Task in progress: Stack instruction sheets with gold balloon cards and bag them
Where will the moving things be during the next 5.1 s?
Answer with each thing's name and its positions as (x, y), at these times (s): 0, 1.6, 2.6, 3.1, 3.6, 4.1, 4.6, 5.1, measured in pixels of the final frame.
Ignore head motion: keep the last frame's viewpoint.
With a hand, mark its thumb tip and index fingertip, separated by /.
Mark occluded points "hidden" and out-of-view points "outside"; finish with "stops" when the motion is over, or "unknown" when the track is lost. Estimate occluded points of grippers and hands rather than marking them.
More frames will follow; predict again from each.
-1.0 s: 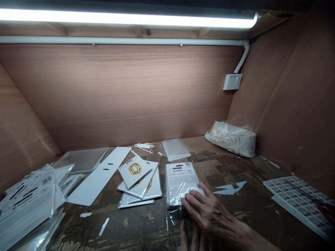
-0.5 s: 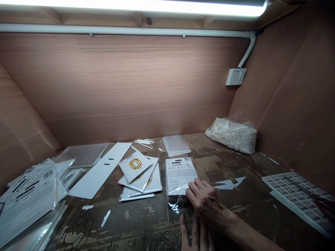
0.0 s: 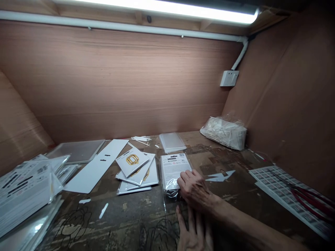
left hand: (211, 233)/(209, 216) (200, 192)/(191, 167) (199, 192)/(191, 167) (200, 194)/(192, 165) (191, 178)/(188, 162) (183, 174)/(184, 162) (181, 164)/(183, 163) (176, 196)/(167, 194)
right hand: (187, 185)/(184, 186) (204, 221)/(202, 226) unknown

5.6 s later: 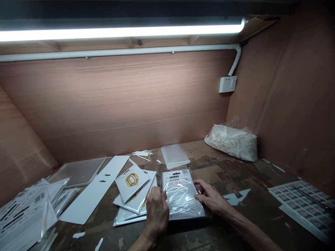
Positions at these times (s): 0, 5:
stack of gold balloon packs: (25, 215) (20, 220)
left hand: (162, 190)/(164, 197) outside
right hand: (196, 195)/(193, 185) (33, 209)/(46, 206)

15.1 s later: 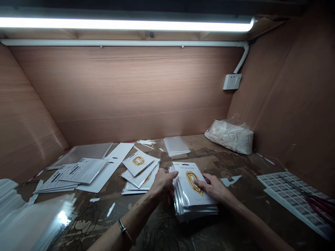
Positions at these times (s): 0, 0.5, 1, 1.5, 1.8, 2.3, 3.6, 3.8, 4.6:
stack of gold balloon packs: (193, 186) (194, 186) (200, 181) (170, 162) (154, 179) (126, 202) (139, 208) (132, 210) (132, 215)
small stack of gold balloon packs: hidden hidden (190, 210) (190, 210) (191, 192) (187, 195) (191, 196) (191, 196) (188, 195)
left hand: (180, 171)/(175, 178) (177, 168)/(175, 174) (188, 162)/(185, 168) (164, 152)/(160, 146) (146, 167)/(143, 161) (115, 194)/(114, 192) unknown
right hand: (195, 180)/(197, 180) (196, 179)/(197, 181) (202, 176)/(199, 179) (205, 191)/(201, 166) (197, 218)/(184, 203) (207, 202)/(193, 188) (131, 245)/(128, 233) (138, 247)/(132, 235) (194, 218)/(184, 205)

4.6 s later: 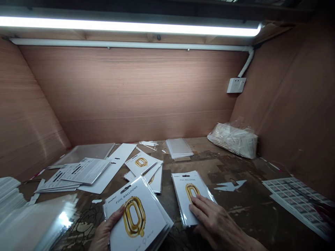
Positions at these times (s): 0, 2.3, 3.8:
stack of gold balloon packs: (136, 218) (133, 220) (157, 218)
single gold balloon pack: hidden (215, 178) (200, 202)
left hand: (131, 209)/(134, 207) (131, 215)/(132, 209) (150, 202)/(152, 199)
right hand: (200, 223)/(189, 209) (233, 178)/(240, 168) (204, 185)/(209, 181)

